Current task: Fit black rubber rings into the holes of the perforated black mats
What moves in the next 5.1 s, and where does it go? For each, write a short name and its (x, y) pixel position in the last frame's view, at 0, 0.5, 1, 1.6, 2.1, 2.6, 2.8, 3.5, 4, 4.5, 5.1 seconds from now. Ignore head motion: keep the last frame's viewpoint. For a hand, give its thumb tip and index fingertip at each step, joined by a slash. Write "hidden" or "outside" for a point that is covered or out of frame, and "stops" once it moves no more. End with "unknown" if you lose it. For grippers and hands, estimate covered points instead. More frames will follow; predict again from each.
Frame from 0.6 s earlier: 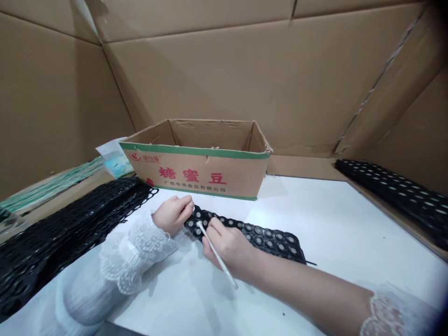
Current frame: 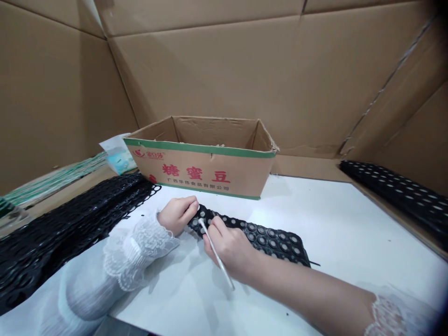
black perforated rubber mat: (245, 236) (246, 237) (241, 237) (242, 238) (242, 237) (244, 239) (243, 240) (247, 243) (245, 247) stops
white pen-shaped tool: (217, 254) (210, 252) (234, 229) (236, 231) (232, 234) (228, 231) (226, 233) (239, 217) (227, 238) (225, 239) (239, 221)
left hand: (199, 203)/(190, 214) (198, 206)/(191, 216) (195, 199)/(188, 210) (200, 217)/(202, 219) (201, 217)/(202, 211) (204, 216)/(206, 208) (204, 214)/(205, 208) (204, 210)/(202, 209) (211, 230)/(209, 211) (208, 225)/(205, 225) (203, 221)/(199, 225)
right hand: (206, 236)/(211, 239) (204, 231)/(208, 236) (222, 216)/(223, 229) (223, 216)/(227, 232) (220, 220)/(221, 231) (213, 220)/(208, 210) (212, 222)/(207, 211) (230, 204)/(223, 210) (217, 217)/(216, 221) (216, 220)/(215, 223) (225, 206)/(223, 215)

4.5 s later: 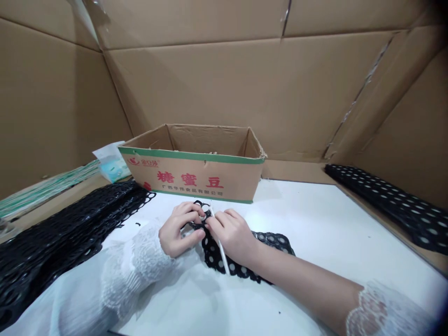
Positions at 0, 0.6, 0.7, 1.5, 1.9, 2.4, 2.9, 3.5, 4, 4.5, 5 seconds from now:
black perforated rubber mat: (238, 250) (237, 249) (235, 249) (236, 245) (234, 243) (249, 255) (253, 256) (258, 252) (258, 254) (259, 257) (260, 257)
white pen-shaped tool: (220, 242) (232, 224) (235, 228) (255, 152) (226, 260) (274, 271) (237, 226) (235, 219) (230, 220) (236, 223) (233, 223)
left hand: (203, 230)/(200, 229) (198, 225)/(195, 229) (198, 226)/(192, 231) (187, 224)/(190, 223) (187, 226)/(190, 225) (195, 253)/(201, 245) (199, 244)/(198, 244) (203, 246)/(199, 245) (202, 244)/(201, 245) (206, 250)/(200, 247) (205, 248)/(200, 246)
right hand: (211, 224)/(210, 227) (219, 210)/(217, 218) (220, 211)/(217, 217) (243, 143)/(237, 140) (211, 273)/(212, 234) (247, 261)/(243, 254) (221, 224)/(226, 235) (220, 228)/(226, 226) (217, 234)/(220, 234) (226, 222)/(232, 220) (225, 228)/(231, 222)

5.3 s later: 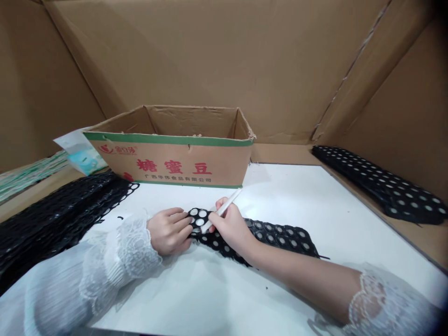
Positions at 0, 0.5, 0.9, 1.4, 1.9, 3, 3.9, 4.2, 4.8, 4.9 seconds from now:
black perforated rubber mat: (249, 241) (248, 239) (248, 239) (247, 240) (245, 239) (246, 243) (231, 242) (228, 239) (231, 230) (232, 229)
white pen-shaped tool: (221, 211) (216, 213) (217, 212) (231, 206) (206, 233) (219, 214) (247, 130) (238, 229) (249, 213) (236, 207)
left hand: (192, 235)/(188, 235) (194, 234)/(190, 234) (192, 230)/(200, 227) (192, 232)/(190, 225) (193, 230)/(185, 218) (188, 223)/(185, 229) (176, 212)/(176, 219) (177, 208)/(186, 205) (189, 214)/(198, 200) (193, 210)/(197, 206)
right hand: (213, 217)/(219, 210) (209, 226)/(211, 221) (210, 223)/(214, 219) (217, 209)/(222, 207) (192, 236)/(187, 223) (205, 205)/(202, 211) (233, 124)/(232, 126) (222, 235)/(226, 219) (232, 215)/(236, 208) (225, 204)/(221, 202)

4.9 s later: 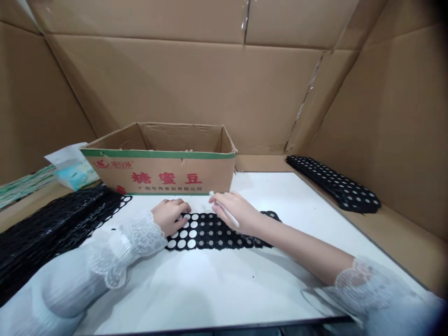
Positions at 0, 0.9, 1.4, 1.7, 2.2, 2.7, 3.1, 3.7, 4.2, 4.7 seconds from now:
white pen-shaped tool: (225, 210) (226, 208) (224, 210) (227, 205) (224, 212) (224, 216) (222, 222) (227, 207) stops
left hand: (187, 216)/(190, 213) (198, 218)/(201, 213) (194, 217)/(197, 218) (194, 213)/(196, 213) (195, 213)/(196, 216) (196, 212)/(194, 214) (200, 215)/(198, 222) (195, 206)/(193, 214) stops
right hand: (215, 207)/(212, 207) (222, 206)/(225, 208) (218, 206)/(216, 214) (223, 202)/(216, 209) (216, 209)/(217, 221) (214, 210)/(222, 220) (212, 214)/(216, 222) (217, 203)/(221, 215) (222, 203)/(223, 217) (221, 201)/(222, 216)

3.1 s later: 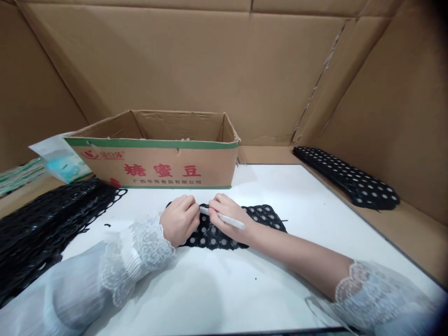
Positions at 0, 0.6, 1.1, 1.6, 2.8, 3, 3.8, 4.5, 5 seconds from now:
black perforated rubber mat: (225, 228) (226, 220) (226, 219) (225, 220) (222, 219) (223, 219) (223, 220) (221, 219) (221, 223)
white pen-shaped tool: (222, 217) (228, 202) (229, 201) (229, 201) (229, 200) (228, 201) (224, 204) (225, 201) (221, 205)
left hand: (198, 210)/(196, 217) (193, 200)/(191, 209) (195, 198)/(189, 208) (195, 198)/(189, 208) (194, 196)/(188, 207) (195, 196)/(189, 207) (196, 206)/(196, 213) (191, 197)/(188, 206) (192, 201)/(193, 201)
right hand: (211, 209)/(215, 218) (217, 198)/(222, 211) (222, 198)/(223, 212) (221, 196)/(222, 212) (223, 195)/(224, 209) (221, 196)/(221, 210) (213, 198)/(214, 213) (217, 194)/(218, 212) (214, 198)/(213, 211)

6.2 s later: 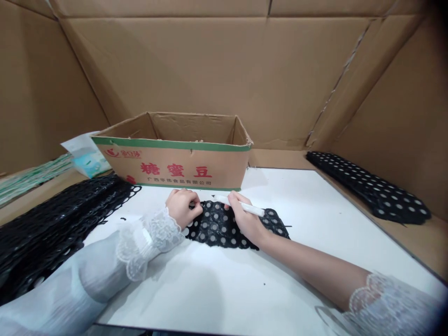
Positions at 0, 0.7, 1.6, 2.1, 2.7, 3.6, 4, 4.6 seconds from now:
white pen-shaped tool: (245, 207) (241, 201) (231, 213) (230, 211) (224, 216) (244, 206) (243, 208) (237, 215)
left hand: (199, 206)/(199, 209) (151, 127)/(156, 128) (195, 213)/(197, 214) (197, 210)/(197, 213) (198, 215)/(198, 215) (210, 221)/(205, 225) (210, 218)/(209, 222) (211, 216)/(203, 222)
right hand: (231, 193)/(230, 208) (234, 189)/(233, 207) (221, 206)/(227, 217) (221, 204)/(224, 217) (215, 207)/(220, 220) (234, 201)/(238, 218) (233, 200)/(236, 218) (225, 208)/(228, 220)

